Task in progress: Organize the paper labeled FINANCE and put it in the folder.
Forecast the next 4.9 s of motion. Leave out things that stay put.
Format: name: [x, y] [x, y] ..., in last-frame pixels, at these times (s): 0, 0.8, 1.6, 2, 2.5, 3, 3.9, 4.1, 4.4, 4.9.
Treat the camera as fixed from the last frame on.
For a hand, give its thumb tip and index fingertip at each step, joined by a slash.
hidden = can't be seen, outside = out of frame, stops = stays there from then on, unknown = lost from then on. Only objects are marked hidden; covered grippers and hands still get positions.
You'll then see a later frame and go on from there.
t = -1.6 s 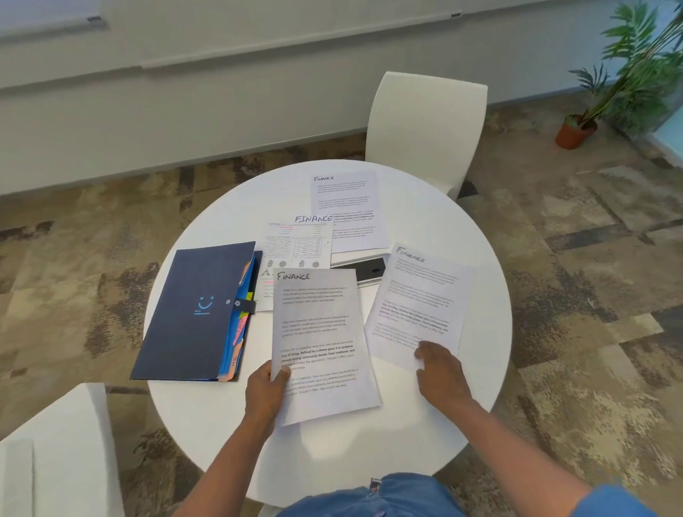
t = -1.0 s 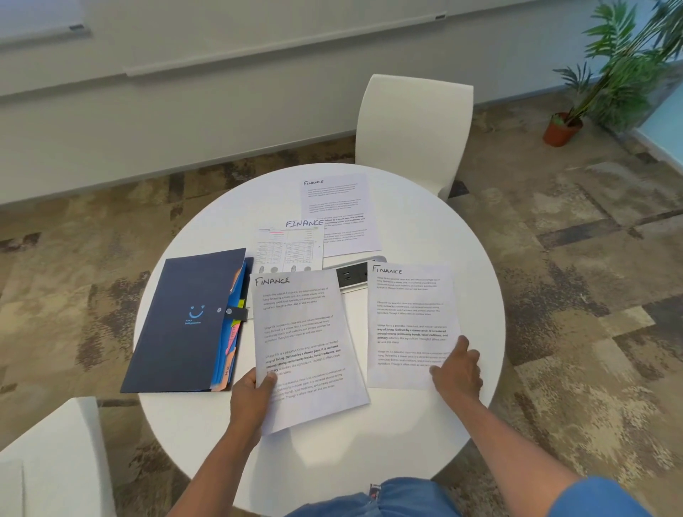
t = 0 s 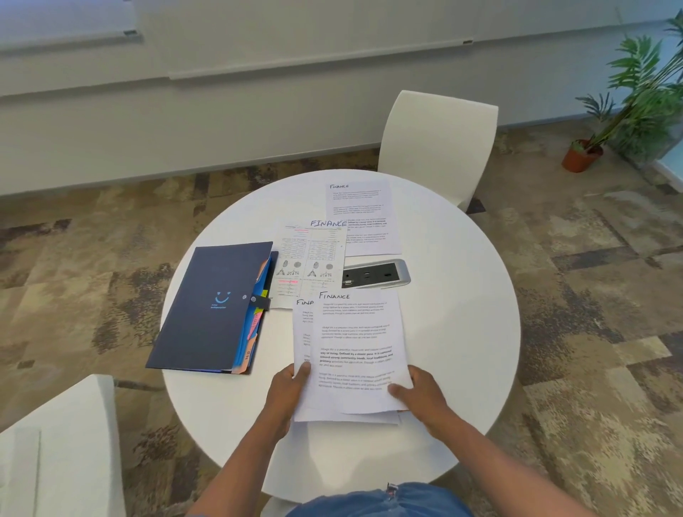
FINANCE text sheet: [361, 350] [360, 339] [351, 337] [350, 336] [333, 337] [276, 325] [239, 317] [243, 324] [255, 328] hidden
FINANCE sheet with diagrams: [309, 264] [309, 264] [309, 264] [309, 264] [309, 264] [309, 264] [326, 269] [346, 269] [348, 267] [289, 320]
left hand: [306, 365]/[314, 368] [312, 365]/[320, 356] [311, 349]/[313, 339] [309, 349]/[304, 336] [291, 348]/[297, 346] [238, 339]/[243, 338] [206, 330]/[212, 327] [208, 333]/[214, 330] [221, 331]/[227, 327] [234, 323]/[243, 327]
right hand: [391, 387]/[390, 375] [386, 356]/[392, 339] [384, 340]/[386, 325] [387, 346]/[391, 334] [368, 345]/[368, 339] [344, 320]/[346, 320] [363, 317]/[359, 311] [384, 321]/[380, 313] [385, 330]/[383, 322] [342, 372]/[335, 367]

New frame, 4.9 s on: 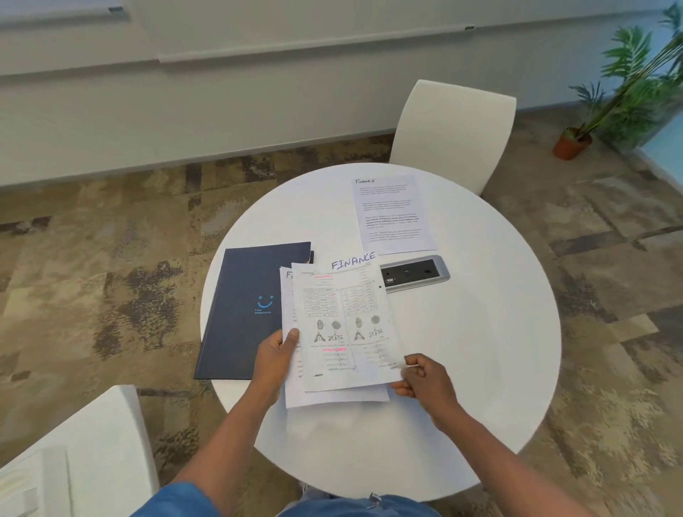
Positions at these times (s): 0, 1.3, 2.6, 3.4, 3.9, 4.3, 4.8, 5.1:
FINANCE sheet with diagrams: [344, 323] [324, 302] [312, 296] [334, 308] [329, 325] hidden hidden hidden
FINANCE text sheet: [392, 213] [392, 213] [366, 202] [423, 240] [379, 323] [373, 338] [390, 336] [407, 323]
left hand: [297, 331]/[304, 335] [297, 315]/[299, 306] [285, 308]/[286, 302] [304, 321]/[312, 308] [333, 343]/[337, 325] [355, 349]/[352, 339] [363, 354]/[362, 340] [384, 347]/[374, 333]
right hand: [407, 374]/[399, 369] [419, 245]/[435, 241] [381, 240]/[403, 226] [433, 287]/[436, 277] [418, 369]/[414, 358] [427, 379]/[424, 361] [435, 352]/[441, 331] [443, 328]/[441, 313]

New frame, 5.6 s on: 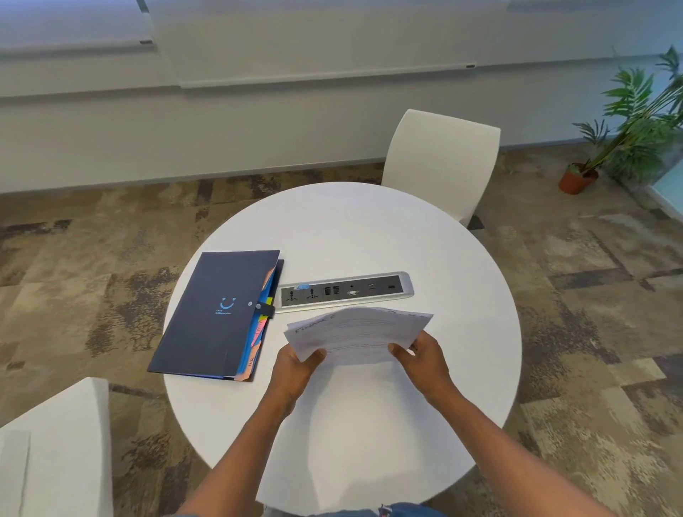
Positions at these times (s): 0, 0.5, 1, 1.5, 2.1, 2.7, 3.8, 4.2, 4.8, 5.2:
FINANCE text sheet: [357, 336] [356, 334] [358, 335] [356, 342] [361, 347] [359, 359] [342, 358] stops
left hand: [325, 347]/[315, 328] [320, 338]/[318, 328] [318, 342]/[318, 330] [314, 357]/[310, 341] [316, 363]/[316, 348] [310, 369]/[310, 376] [255, 335]/[242, 310] [243, 327]/[236, 293] [247, 335]/[234, 310] [237, 332]/[232, 301]
right hand: [391, 343]/[395, 328] [394, 337]/[392, 327] [401, 343]/[397, 332] [401, 359]/[396, 343] [410, 368]/[402, 352] [407, 374]/[408, 371] [381, 376]/[380, 369] [379, 378]/[379, 373] [371, 381]/[372, 375] [373, 380]/[374, 375]

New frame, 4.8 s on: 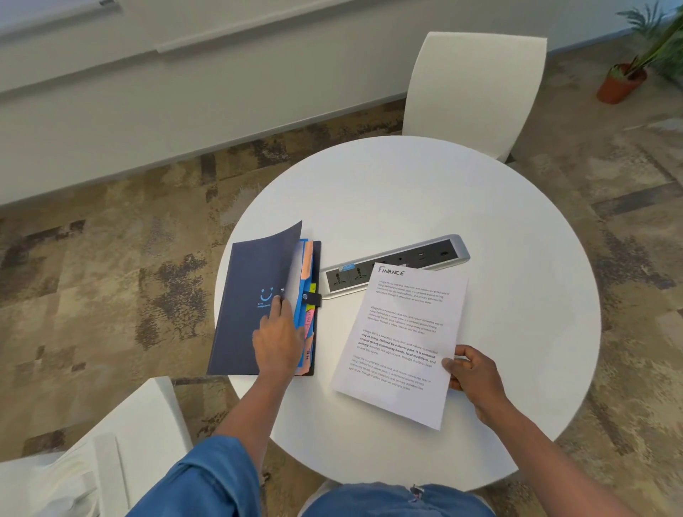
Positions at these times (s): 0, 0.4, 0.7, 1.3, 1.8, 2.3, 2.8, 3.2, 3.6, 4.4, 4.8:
FINANCE text sheet: [403, 341] [405, 339] [405, 311] [325, 294] [307, 298] [296, 296] [295, 298] hidden hidden hidden hidden
dark smiley-face folder: [261, 302] [264, 304] [260, 304] [257, 305] [257, 306] [259, 303] [260, 303] [270, 306] [277, 311] [310, 328] [311, 328]
left hand: [306, 330]/[286, 307] [295, 330]/[283, 298] [269, 324]/[269, 293] [277, 329]/[271, 293] [276, 329]/[274, 291] [271, 326]/[272, 289] [278, 327]/[273, 294] [300, 330]/[294, 295] [293, 365]/[294, 325] [328, 394]/[329, 347] [328, 392]/[329, 346]
right hand: [446, 362]/[445, 355] [448, 361]/[447, 355] [441, 339]/[441, 332] [367, 308]/[365, 303] [339, 308]/[335, 301] [313, 305]/[310, 301] [304, 295]/[308, 295] [333, 296]/[335, 292] [339, 300]/[339, 305] [353, 335]/[344, 317] [351, 341]/[345, 312]

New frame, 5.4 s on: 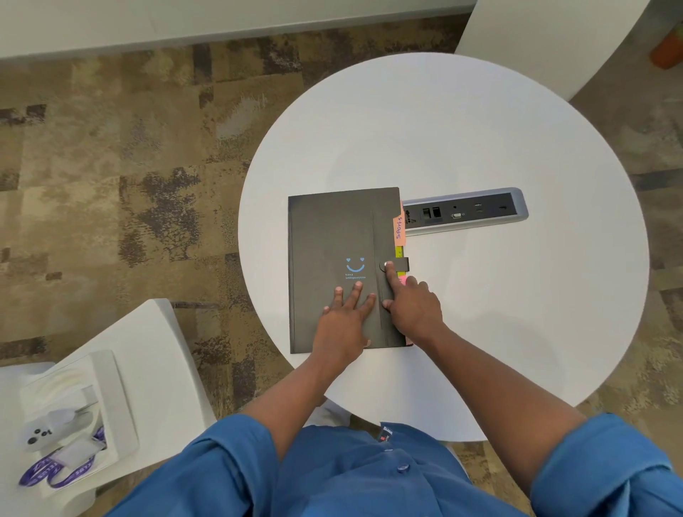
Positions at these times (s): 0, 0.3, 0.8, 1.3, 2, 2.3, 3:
dark smiley-face folder: [346, 270] [346, 269] [349, 271] [361, 255] [407, 139] [413, 152] [420, 145]
left hand: [367, 337]/[367, 293] [329, 309]/[303, 280] [319, 302]/[299, 297] [324, 281]/[318, 270] [368, 164]/[359, 151] [379, 201]/[372, 182] [389, 193]/[376, 167]
right hand: [386, 297]/[395, 261] [402, 316]/[421, 296] [405, 328]/[415, 319] [410, 316]/[419, 309] [465, 200]/[466, 190] [466, 210]/[464, 200] [450, 211]/[453, 191]

